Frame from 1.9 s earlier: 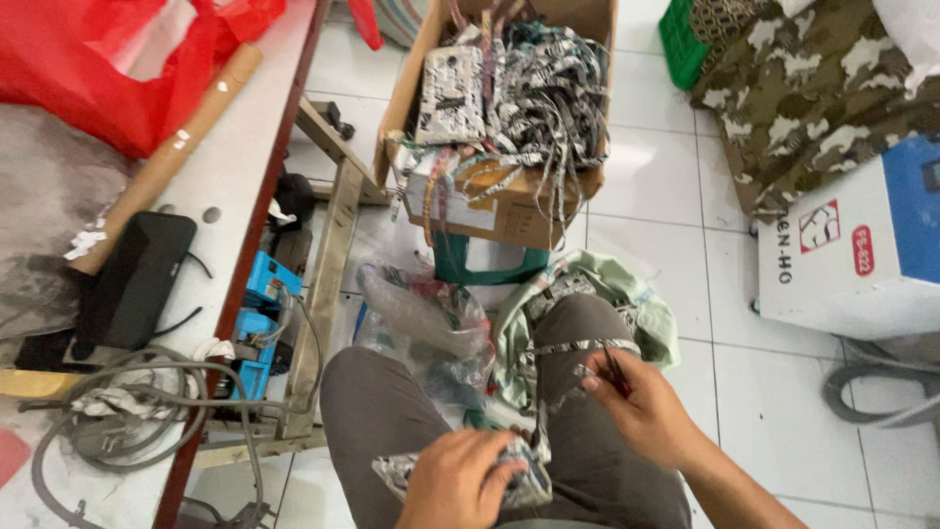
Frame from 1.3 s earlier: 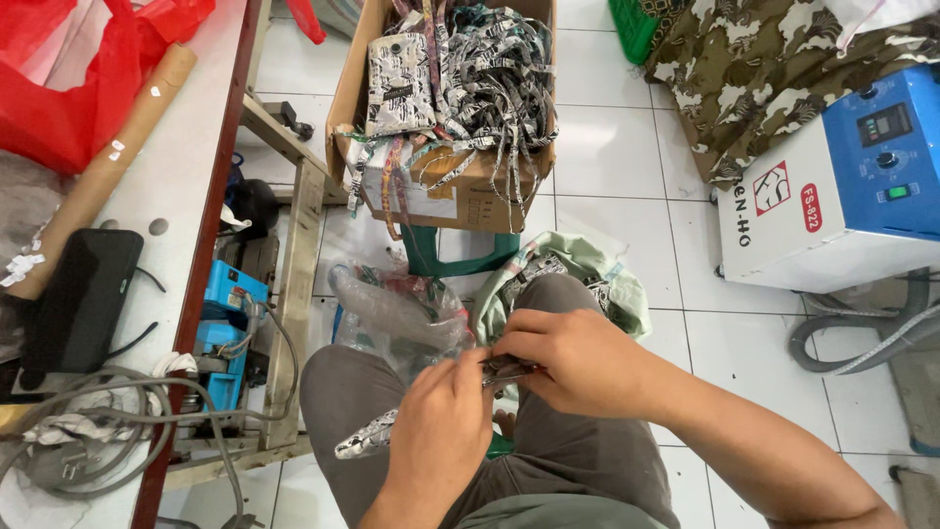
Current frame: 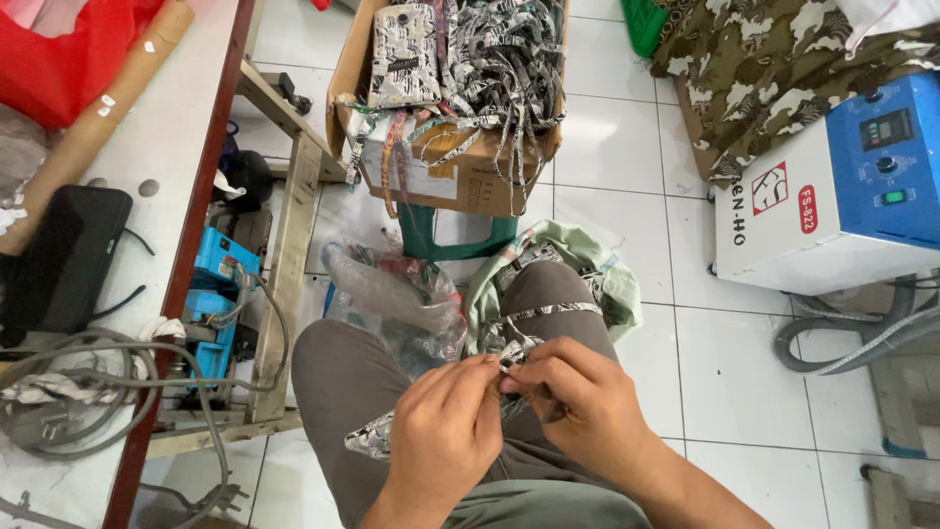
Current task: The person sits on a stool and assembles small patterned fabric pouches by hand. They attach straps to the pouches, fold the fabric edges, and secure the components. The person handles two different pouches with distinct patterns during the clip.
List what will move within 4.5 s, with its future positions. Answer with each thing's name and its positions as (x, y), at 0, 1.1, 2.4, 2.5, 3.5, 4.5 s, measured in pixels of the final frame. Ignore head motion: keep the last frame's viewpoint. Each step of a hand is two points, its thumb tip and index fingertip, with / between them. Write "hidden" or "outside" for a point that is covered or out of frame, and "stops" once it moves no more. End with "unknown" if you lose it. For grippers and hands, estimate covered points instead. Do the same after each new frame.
black-and-white patterned fabric pouch with strap: (404, 426) (498, 454) (527, 477) (527, 474) (427, 443) (428, 497)
red thread snips: hidden hidden (538, 345) (540, 346) (554, 387) (176, 172)
left hand: (491, 380)/(491, 365) (490, 403)/(481, 389) (508, 432)/(495, 408) (509, 430)/(494, 402) (502, 407)/(478, 382) (440, 490)/(428, 463)
right hand: (531, 383)/(522, 373) (538, 417)/(503, 389) (509, 393)/(506, 383) (508, 390)/(505, 379) (527, 401)/(557, 375) (207, 282)/(187, 210)

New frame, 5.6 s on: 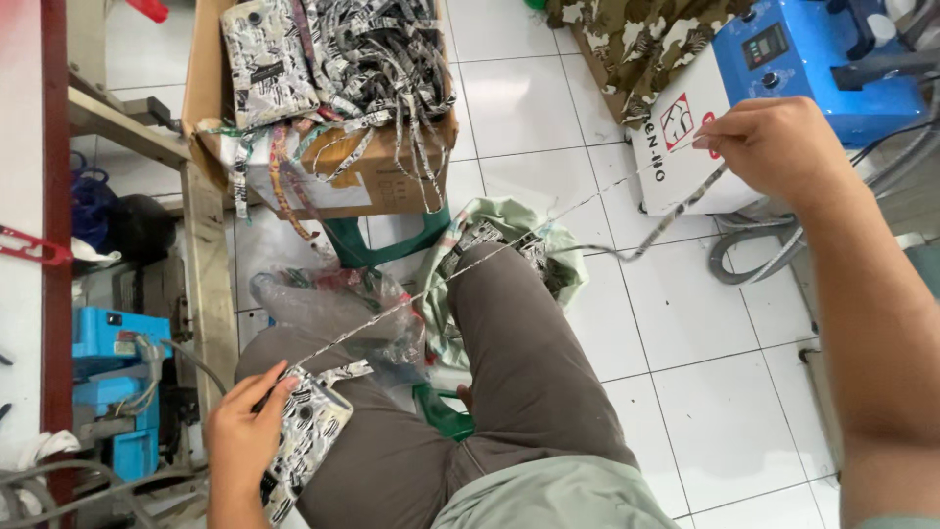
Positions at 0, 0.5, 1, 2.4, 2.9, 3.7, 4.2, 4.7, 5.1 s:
black-and-white patterned fabric pouch with strap: (301, 438) (279, 443) (279, 443) (279, 443) (279, 443) (279, 443) (279, 443) (279, 443) (295, 435)
left hand: (293, 382)/(280, 364) (264, 400)/(259, 385) (629, 297)/(618, 287) (408, 439)/(399, 432) (380, 450)/(377, 442) (376, 442)/(380, 435) (393, 439)/(390, 427) (394, 437)/(392, 432) (301, 440)/(290, 422)
right hand: (705, 140)/(707, 135) (789, 145)/(800, 143) (578, 259)/(584, 261) (496, 360)/(474, 312) (397, 447)/(392, 437) (396, 414)/(392, 405) (391, 424)/(395, 430) (397, 427)/(403, 428) (396, 422)/(403, 419)

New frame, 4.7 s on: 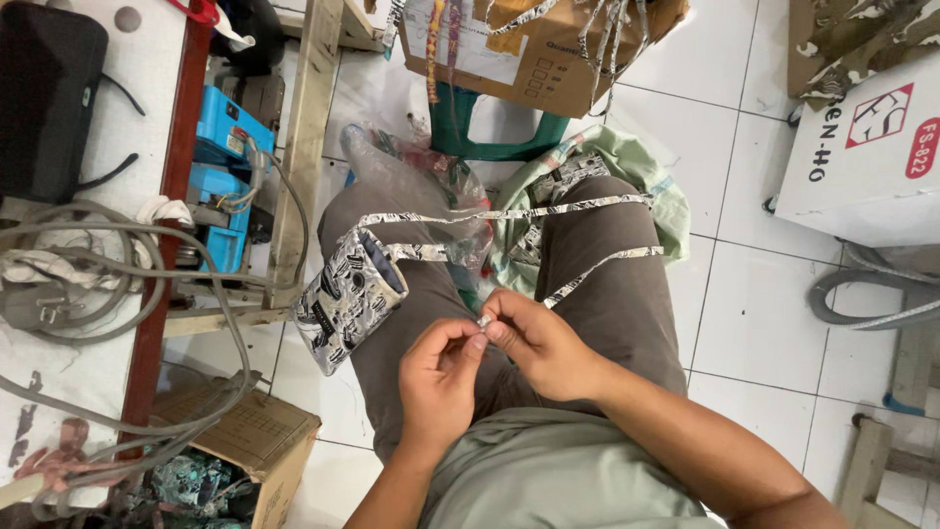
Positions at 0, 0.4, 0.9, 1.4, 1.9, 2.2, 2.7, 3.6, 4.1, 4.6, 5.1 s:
black-and-white patterned fabric pouch with strap: (348, 300) (362, 296) (506, 386) (513, 381) (517, 381) (524, 382) (524, 377) (520, 374) (524, 377) stops
left hand: (483, 336)/(481, 330) (398, 300)/(395, 279) (507, 370)/(504, 364) (522, 374)/(515, 353) (521, 382)/(518, 372) (532, 383)/(525, 383) (538, 392)/(526, 377) (550, 350)/(541, 341) (552, 353)/(542, 343) (546, 352)/(544, 339) (562, 368)/(545, 355)
right hand: (486, 328)/(489, 331) (495, 323)/(501, 323) (539, 369)/(527, 350) (546, 378)/(537, 357) (557, 383)/(556, 373) (562, 383)/(562, 374) (561, 376)/(555, 366) (553, 322)/(552, 301) (555, 325)/(577, 312) (566, 351)/(557, 337) (578, 340)/(572, 334)

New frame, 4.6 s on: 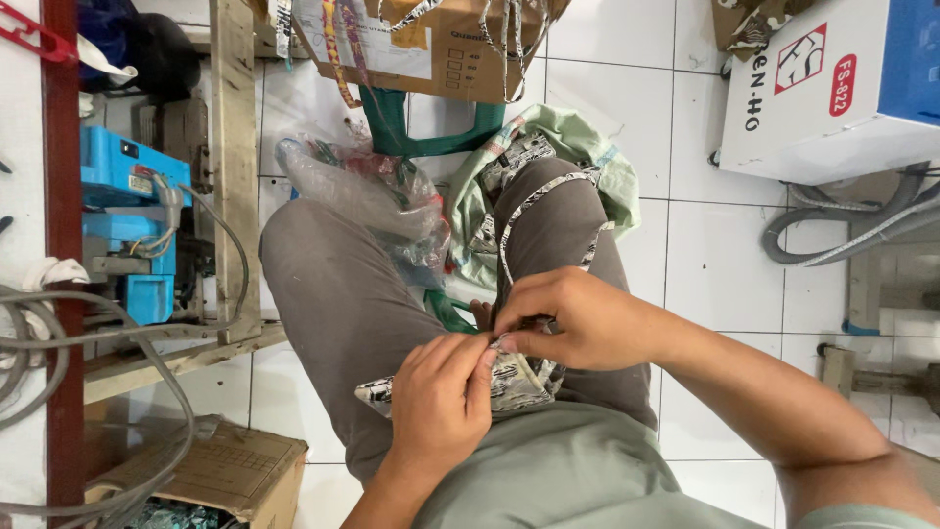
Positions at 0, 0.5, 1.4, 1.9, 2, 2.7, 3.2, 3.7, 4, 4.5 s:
black-and-white patterned fabric pouch with strap: (492, 382) (487, 381) (487, 397) (488, 404) (484, 403) (423, 375) (406, 367) (421, 354) (422, 355) (412, 372)
left hand: (490, 353)/(488, 341) (509, 366)/(491, 357) (497, 369)/(490, 358) (499, 381)/(492, 368) (502, 387)/(498, 371) (510, 389)/(487, 355) (490, 372)/(483, 364) (501, 386)/(504, 373) (498, 380)/(497, 364) (490, 360)/(490, 338)
right hand: (508, 350)/(499, 337) (518, 337)/(511, 331) (515, 362)/(504, 351) (511, 355)/(498, 337) (507, 356)/(495, 345) (532, 370)/(517, 360) (519, 375)/(515, 359) (526, 385)/(545, 376) (519, 387)/(540, 378) (514, 362)/(519, 357)

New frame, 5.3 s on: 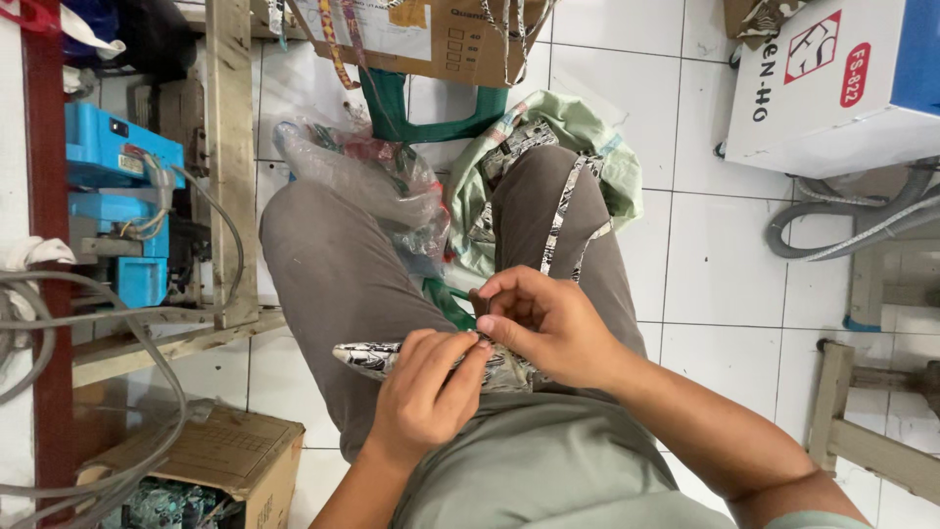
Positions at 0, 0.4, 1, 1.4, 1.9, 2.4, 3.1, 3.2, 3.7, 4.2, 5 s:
black-and-white patterned fabric pouch with strap: (441, 364) (447, 351) (442, 353) (439, 359) (461, 409) (446, 409) (438, 407) (431, 405) (442, 399) (430, 403) (444, 421)
left hand: (482, 355)/(481, 345) (472, 351)/(458, 301) (467, 355)/(439, 295) (406, 360)/(388, 323) (444, 428)/(418, 414) (465, 415)/(437, 381) (464, 426)/(442, 389) (470, 424)/(435, 360) (456, 410)/(433, 387) (441, 425)/(406, 379) (449, 439)/(454, 420)
right hand: (485, 327)/(481, 296) (518, 367)/(514, 337) (529, 326)/(520, 308) (572, 265)/(559, 251) (557, 360)/(512, 338) (489, 370)/(478, 352) (479, 380)/(458, 366) (474, 405)/(447, 388) (501, 379)/(466, 347) (473, 413)/(436, 374) (468, 396)/(446, 389)

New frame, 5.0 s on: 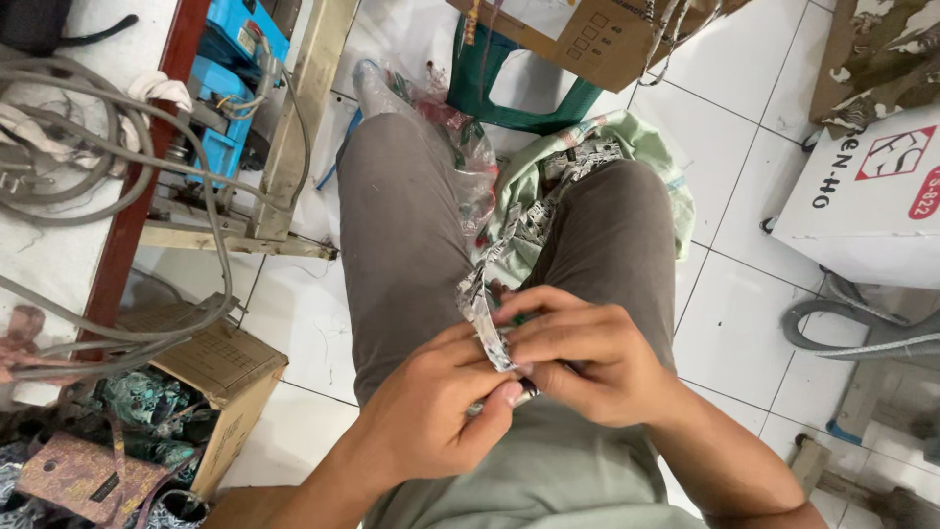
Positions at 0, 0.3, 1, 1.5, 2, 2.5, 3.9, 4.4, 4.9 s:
black-and-white patterned fabric pouch with strap: (507, 379) (481, 368) (510, 365) (524, 373) (525, 391) (544, 396) (588, 380) (577, 403) (583, 373)
left hand: (514, 397)/(517, 382) (499, 358)/(490, 328) (509, 379)/(496, 364) (514, 388)/(519, 374) (511, 421)/(538, 398) (539, 442)/(539, 401) (577, 436)/(601, 333) (560, 458)/(604, 345) (571, 405)/(607, 360)
right hand: (533, 363)/(517, 350) (525, 432)/(517, 381) (540, 432)/(541, 401) (545, 399)/(570, 374) (530, 444)/(539, 418) (548, 448)/(552, 415) (642, 456)/(628, 424) (677, 478)/(669, 459) (661, 410)/(636, 378)

